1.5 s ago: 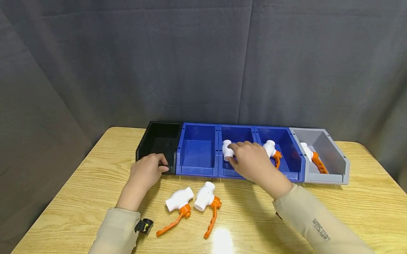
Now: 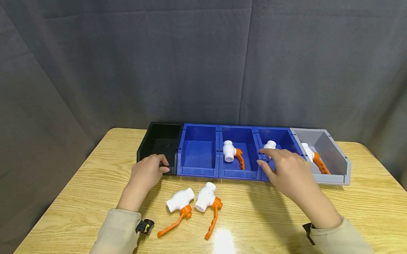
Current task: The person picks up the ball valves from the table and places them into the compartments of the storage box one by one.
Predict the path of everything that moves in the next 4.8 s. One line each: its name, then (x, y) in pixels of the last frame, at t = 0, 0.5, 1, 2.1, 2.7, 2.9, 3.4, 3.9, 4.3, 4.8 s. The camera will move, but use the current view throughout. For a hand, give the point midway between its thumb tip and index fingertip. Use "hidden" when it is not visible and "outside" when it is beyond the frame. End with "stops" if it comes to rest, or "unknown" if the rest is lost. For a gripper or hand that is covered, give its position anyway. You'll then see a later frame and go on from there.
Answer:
left hand: (171, 165) (171, 166) (171, 166) (171, 166) (171, 166) (171, 166) (171, 167) (172, 167) (172, 164) (188, 164)
right hand: (257, 155) (274, 150) (291, 145) (312, 148) (309, 159) (308, 163) (305, 171) (306, 175) stops

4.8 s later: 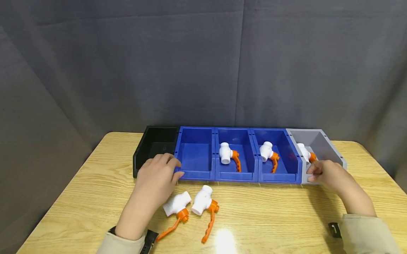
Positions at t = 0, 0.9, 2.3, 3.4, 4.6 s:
left hand: (184, 167) (206, 185) (212, 204) (212, 203) (207, 199)

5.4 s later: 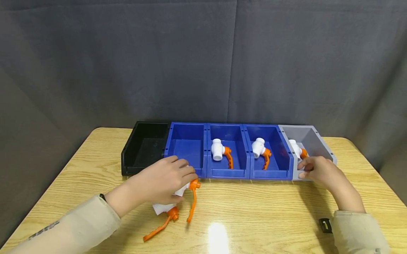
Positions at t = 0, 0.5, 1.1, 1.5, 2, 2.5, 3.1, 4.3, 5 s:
white ball valve with orange handle: (186, 186) (185, 180) (184, 165) (183, 157) (181, 150) (183, 147) (184, 141) (190, 150) (189, 150)
left hand: (191, 184) (190, 179) (189, 165) (188, 157) (188, 151) (189, 148) (190, 143) (194, 151) (194, 153)

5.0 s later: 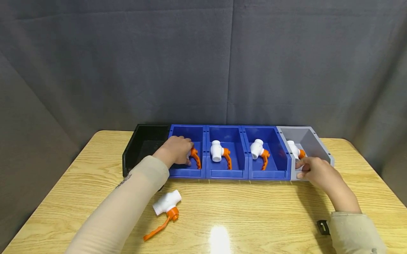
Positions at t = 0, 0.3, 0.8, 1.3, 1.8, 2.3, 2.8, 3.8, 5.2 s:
left hand: (193, 154) (194, 154) (196, 151) (196, 162) (191, 180) (184, 190) (176, 195) (174, 200) (171, 200)

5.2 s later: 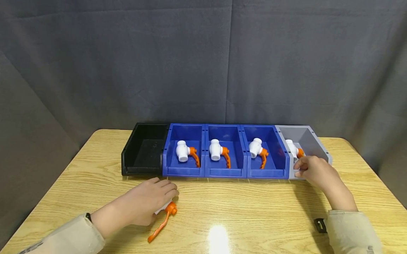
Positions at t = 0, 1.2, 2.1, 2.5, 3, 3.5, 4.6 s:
white ball valve with orange handle: (165, 207) (143, 188) (138, 162) (138, 154) (142, 149) (144, 146) (146, 140)
left hand: (170, 199) (150, 183) (146, 158) (145, 151) (148, 147) (150, 143) (151, 140)

